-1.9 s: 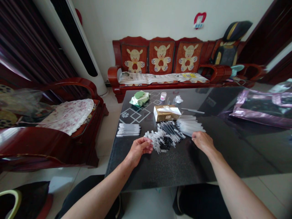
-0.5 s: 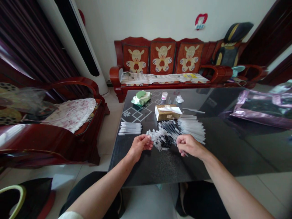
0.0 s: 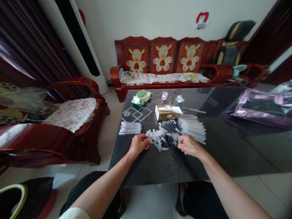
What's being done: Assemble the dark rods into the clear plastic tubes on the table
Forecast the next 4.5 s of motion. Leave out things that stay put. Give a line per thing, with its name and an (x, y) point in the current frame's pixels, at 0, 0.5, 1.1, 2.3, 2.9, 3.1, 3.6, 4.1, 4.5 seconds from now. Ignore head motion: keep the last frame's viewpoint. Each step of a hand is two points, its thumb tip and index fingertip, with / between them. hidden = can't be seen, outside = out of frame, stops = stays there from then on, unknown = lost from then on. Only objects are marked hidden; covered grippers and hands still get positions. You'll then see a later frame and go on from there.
clear plastic tube: hidden hidden hidden hidden hidden hidden hidden (187, 136) (185, 144)
thin dark rod: hidden hidden hidden (176, 132) (192, 131) (188, 132) (188, 132) hidden hidden
left hand: (151, 139)/(150, 140) (149, 140)/(148, 137) (158, 142)/(157, 145) (156, 140)/(155, 141) (155, 140)/(154, 141) (155, 141)/(155, 142) (155, 141)/(155, 142) (155, 141)/(155, 142) (158, 141)/(157, 142)
right hand: (181, 146)/(181, 147) (178, 147)/(178, 147) (165, 152)/(164, 152) (174, 137)/(174, 138) (196, 136)/(196, 138) (193, 137)/(193, 139) (193, 138)/(194, 140) (193, 140)/(194, 143) (179, 140)/(181, 143)

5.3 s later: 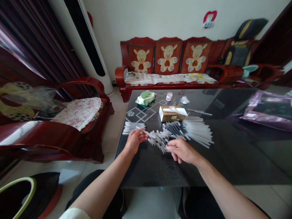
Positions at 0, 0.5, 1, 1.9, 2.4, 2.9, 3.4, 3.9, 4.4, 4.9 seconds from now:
clear plastic tube: (145, 132) (145, 133) (156, 139) (155, 140) (155, 141) (155, 141) (154, 139) (154, 137) (150, 134) (151, 135)
left hand: (143, 128)/(145, 130) (142, 128)/(144, 129) (148, 136)/(150, 135) (151, 136)/(152, 136) (152, 136)/(153, 137) (152, 136)/(153, 137) (151, 134)/(151, 135) (151, 133)/(151, 134) (146, 132)/(147, 132) (148, 132)/(148, 132)
right hand: (167, 148)/(173, 155) (166, 150)/(172, 157) (167, 137)/(162, 141) (189, 132)/(188, 134) (190, 139)/(186, 138) (188, 137)/(186, 138) (186, 132)/(183, 131) (181, 133)/(180, 135) (176, 133)/(174, 134) (182, 131)/(180, 131)

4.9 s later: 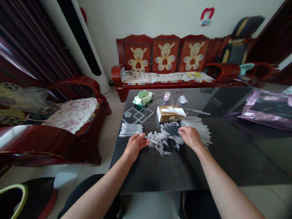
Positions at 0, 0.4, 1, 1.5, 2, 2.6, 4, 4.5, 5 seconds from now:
thin dark rod: hidden hidden hidden hidden hidden hidden (176, 138) (172, 138) (169, 140)
left hand: (145, 134)/(145, 135) (144, 135)/(145, 135) (150, 138)/(149, 139) (147, 135)/(146, 136) (144, 134)/(144, 134) (147, 135)/(147, 136) (148, 137)/(147, 137) (143, 134)/(143, 133) (144, 134)/(144, 134)
right hand: (180, 132)/(178, 132) (176, 140)/(173, 142) (173, 142)/(171, 141) (178, 137)/(175, 137) (179, 139)/(177, 139) (179, 137)/(178, 140) (180, 138)/(179, 140) (174, 139)/(172, 140) (172, 140)/(170, 141)

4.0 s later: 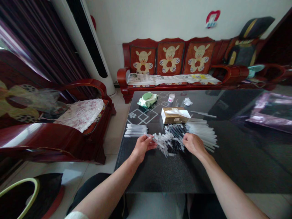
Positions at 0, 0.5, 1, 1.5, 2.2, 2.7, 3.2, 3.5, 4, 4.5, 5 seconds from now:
thin dark rod: (181, 140) (177, 139) (174, 141) (178, 140) (177, 139) (166, 146) (162, 144) (158, 142) hidden hidden hidden
left hand: (153, 137)/(153, 137) (149, 135)/(148, 134) (150, 135)/(150, 135) (149, 133)/(148, 134) (150, 134)/(149, 135) (154, 137)/(154, 138) (153, 136)/(152, 137) stops
right hand: (185, 140)/(184, 142) (179, 140)/(177, 141) (177, 142)/(175, 143) (184, 146)/(181, 148) (180, 145)/(180, 147) (169, 149)/(169, 148) (167, 148)/(166, 147) (166, 147)/(165, 144) (165, 148)/(165, 146) stops

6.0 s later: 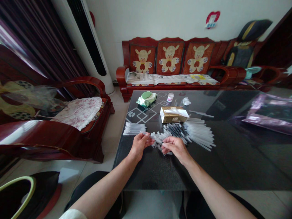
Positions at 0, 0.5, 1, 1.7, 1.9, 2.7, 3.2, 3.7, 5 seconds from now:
clear plastic tube: (156, 139) (156, 139) (155, 140) (156, 139) (156, 139) (156, 139) (156, 139) (155, 138) (135, 133)
left hand: (150, 134)/(149, 135) (151, 134)/(150, 135) (150, 134)/(149, 135) (151, 134)/(150, 135) (150, 134)/(149, 135) (150, 134)/(149, 135) (151, 134)/(150, 135) (150, 133)/(149, 134) (138, 137)/(141, 136)

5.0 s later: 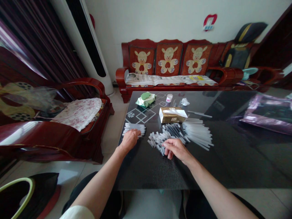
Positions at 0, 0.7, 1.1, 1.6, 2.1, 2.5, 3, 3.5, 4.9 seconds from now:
clear plastic tube: hidden hidden hidden (193, 137) (184, 141) (165, 153) (151, 137) stops
clear plastic tube: hidden hidden hidden hidden hidden (199, 150) (194, 145) (190, 141) hidden
left hand: (137, 138)/(140, 136) (137, 135)/(141, 135) (137, 137)/(141, 135) (142, 139)/(146, 135) (156, 146)/(159, 144) (168, 158)/(164, 157) (158, 144)/(155, 142) stops
right hand: (164, 144)/(163, 148) (166, 143)/(165, 148) (193, 137)/(193, 137) (193, 141)/(194, 139) (185, 136)/(186, 139) (166, 145)/(166, 148) (200, 147)/(200, 148) (193, 142)/(191, 143) (178, 143)/(176, 140)

